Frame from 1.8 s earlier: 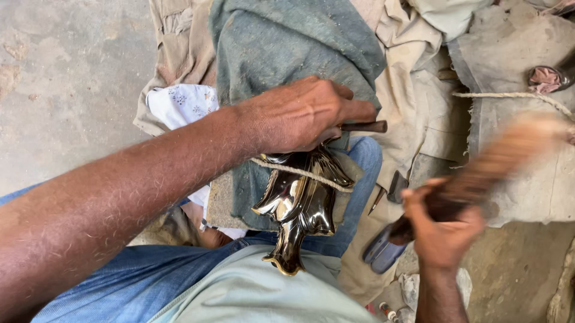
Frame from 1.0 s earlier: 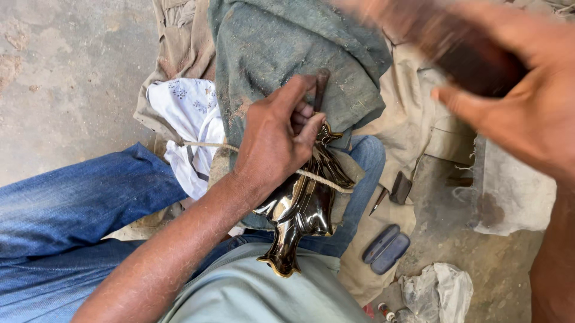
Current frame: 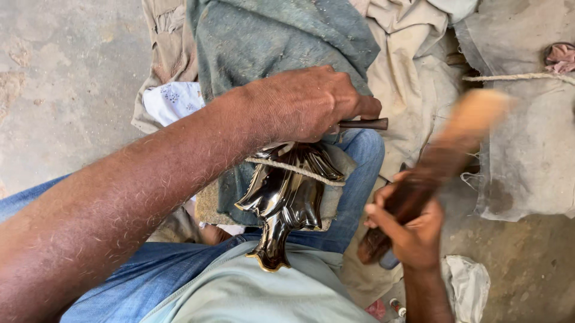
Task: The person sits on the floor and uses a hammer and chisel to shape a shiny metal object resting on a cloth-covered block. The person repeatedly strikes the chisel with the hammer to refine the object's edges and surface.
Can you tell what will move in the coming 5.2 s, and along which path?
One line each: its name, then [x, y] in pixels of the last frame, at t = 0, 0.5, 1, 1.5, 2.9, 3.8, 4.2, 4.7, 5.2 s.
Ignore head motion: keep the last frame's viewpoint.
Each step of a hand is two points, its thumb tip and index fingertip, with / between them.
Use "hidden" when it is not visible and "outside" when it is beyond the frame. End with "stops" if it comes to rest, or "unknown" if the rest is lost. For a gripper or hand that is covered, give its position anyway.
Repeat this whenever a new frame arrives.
wooden stick mallet: [433, 172] [435, 185] [469, 200] [496, 228] [375, 193] [499, 193] [465, 173] [457, 171] [502, 178]
metal chisel: [358, 124] [351, 132] [350, 135] [345, 131] [350, 189] [356, 101] [367, 111] stops
shiny brass ornament: [287, 190] [287, 190] [287, 190] [287, 190] [319, 155] [322, 183] stops
left hand: [337, 120]/[377, 111] [338, 119]/[374, 120] [340, 123]/[369, 126] [328, 136]/[360, 122] [347, 193]/[355, 176] [343, 120]/[366, 87] [350, 121]/[384, 94] [351, 133]/[387, 103] [353, 131]/[388, 97]
right hand: [372, 208]/[394, 178] [388, 202]/[405, 191] [401, 194]/[417, 194] [436, 199]/[457, 200] [345, 205]/[353, 194] [419, 217]/[441, 185] [414, 207]/[432, 184] [411, 202]/[428, 184] [422, 201]/[447, 188]

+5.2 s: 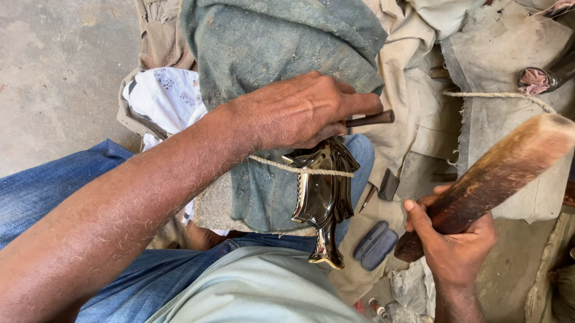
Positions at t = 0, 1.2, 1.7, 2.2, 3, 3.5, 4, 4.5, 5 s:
wooden stick mallet: [485, 184] [477, 216] [454, 157] [532, 143] [530, 151] [402, 170] [342, 223] [355, 260] [355, 260]
metal chisel: [363, 120] [341, 109] [341, 109] [345, 103] [338, 104] [303, 100] [251, 177] [248, 158] [225, 219]
shiny brass ornament: [323, 190] [323, 190] [323, 190] [323, 190] [323, 190] [323, 190] [323, 190] [323, 189] [382, 218]
thin beige rope: [304, 170] [304, 170] [304, 170] [304, 170] [304, 170] [304, 170] [299, 167] [307, 161] [273, 203]
left hand: [349, 137]/[384, 105] [336, 120]/[351, 111] [329, 122]/[343, 95] [333, 119]/[352, 87] [329, 119]/[343, 92] [307, 114]/[310, 91] [253, 179]/[263, 149] [274, 158]/[274, 127] [238, 223]/[240, 212]
right hand: [411, 206]/[435, 193] [396, 202]/[418, 197] [425, 188]/[466, 145] [453, 185]/[482, 184] [444, 175]/[480, 165] [370, 196]/[385, 181] [332, 233]/[320, 226] [299, 247]/[289, 233] [390, 254]/[389, 227]

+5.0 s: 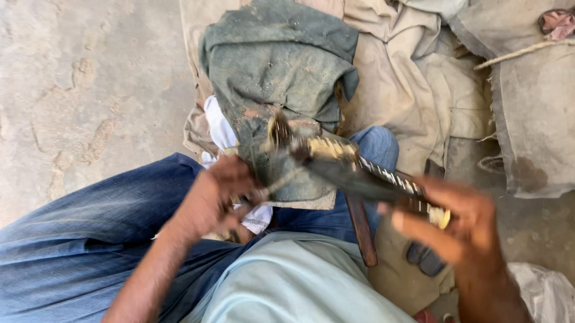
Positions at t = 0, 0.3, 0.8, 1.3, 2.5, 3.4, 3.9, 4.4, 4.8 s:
wooden stick mallet: [361, 224] [361, 224] [361, 224] [361, 224] [358, 199] [458, 214] [424, 198] [381, 191] [390, 185]
metal chisel: [247, 199] [261, 233] [241, 203] [243, 143] [251, 145] [322, 182] [324, 181] [311, 176] [311, 176]
shiny brass ornament: [350, 170] [314, 154] [296, 134] stops
thin beige rope: [280, 182] [279, 184] [277, 187] [287, 137] [269, 145] stops
left hand: [258, 203]/[259, 194] [271, 222]/[280, 194] [251, 197]/[259, 179] [266, 142]/[265, 124] [259, 161]/[260, 151] [308, 195]/[321, 175] [296, 190]/[319, 171] [300, 187]/[316, 166] [300, 187]/[315, 166]
right hand: [399, 223]/[393, 197] [347, 119]/[344, 130] [347, 142]/[342, 137] [330, 158]/[332, 141] [354, 229]/[369, 199] [387, 252]/[402, 223] [405, 208]/[422, 198] [398, 205]/[413, 182] [404, 193]/[417, 182]

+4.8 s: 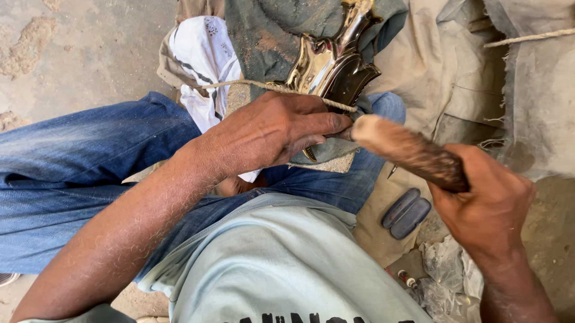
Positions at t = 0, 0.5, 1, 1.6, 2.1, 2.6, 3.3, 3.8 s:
wooden stick mallet: [415, 155] [485, 145] [450, 138] [504, 114] [430, 131] [491, 100] [495, 58] [509, 35]
metal chisel: [341, 134] [341, 132] [337, 125] [329, 126] [320, 123] [320, 120] [314, 107] [310, 109]
left hand: [323, 145]/[349, 122] [324, 143]/[349, 119] [322, 139]/[347, 108] [315, 138]/[338, 109] [314, 132]/[334, 104] [313, 132]/[330, 102] [305, 128]/[311, 98] [301, 130]/[310, 99]
right hand: [422, 165]/[441, 155] [427, 157]/[445, 156] [433, 155]/[452, 145] [439, 155]/[458, 137] [439, 146]/[457, 126] [443, 141]/[462, 122] [456, 122]/[474, 99] [447, 115]/[454, 93]

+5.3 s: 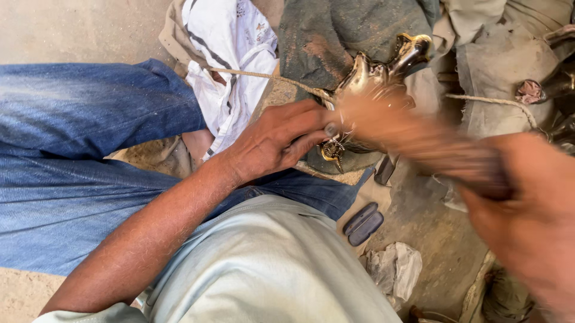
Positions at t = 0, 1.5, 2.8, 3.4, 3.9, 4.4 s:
wooden stick mallet: [431, 144] [437, 151] [429, 152] [383, 163] [382, 169] [423, 169]
metal chisel: [331, 130] [345, 120] [303, 185] [273, 147] [285, 176] [369, 118]
shiny brass ornament: [373, 88] [373, 88] [365, 96] [350, 61] [350, 68] [350, 68]
left hand: [328, 140]/[336, 121] [343, 140]/[363, 113] [297, 171]/[326, 152] [281, 119]/[299, 111] [289, 162]/[312, 143] [365, 142]/[363, 120]
right hand: [451, 172]/[473, 148] [465, 193]/[482, 147] [365, 182]/[382, 152] [343, 181]/[354, 162] [342, 185]/[353, 167] [387, 195]/[406, 172]

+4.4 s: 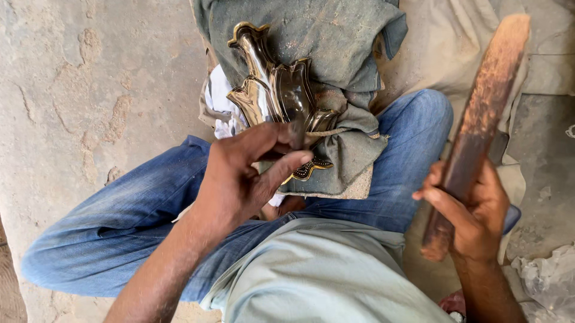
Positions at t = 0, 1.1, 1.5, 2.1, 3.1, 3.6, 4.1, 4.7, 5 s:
wooden stick mallet: [476, 135] [423, 134] [466, 105] [473, 78] [413, 98] [424, 98] [417, 104] [498, 73] [465, 85]
metal chisel: [296, 136] [323, 125] [323, 120] [317, 116] [316, 123] [317, 124] [314, 125] [312, 133] [313, 133]
left hand: [299, 161]/[295, 139] [315, 148]/[324, 113] [316, 143]/[323, 111] [313, 142]/[316, 112] [311, 148]/[316, 119] [311, 150]/[316, 117] [307, 150]/[314, 115] [305, 153]/[312, 119] [307, 153]/[314, 122]
right hand: [429, 189]/[451, 149] [449, 171]/[455, 140] [438, 154]/[443, 107] [431, 132]/[430, 108] [441, 138]/[433, 97] [443, 141]/[443, 109] [449, 144]/[450, 110] [439, 130]/[456, 110] [441, 141]/[444, 110]

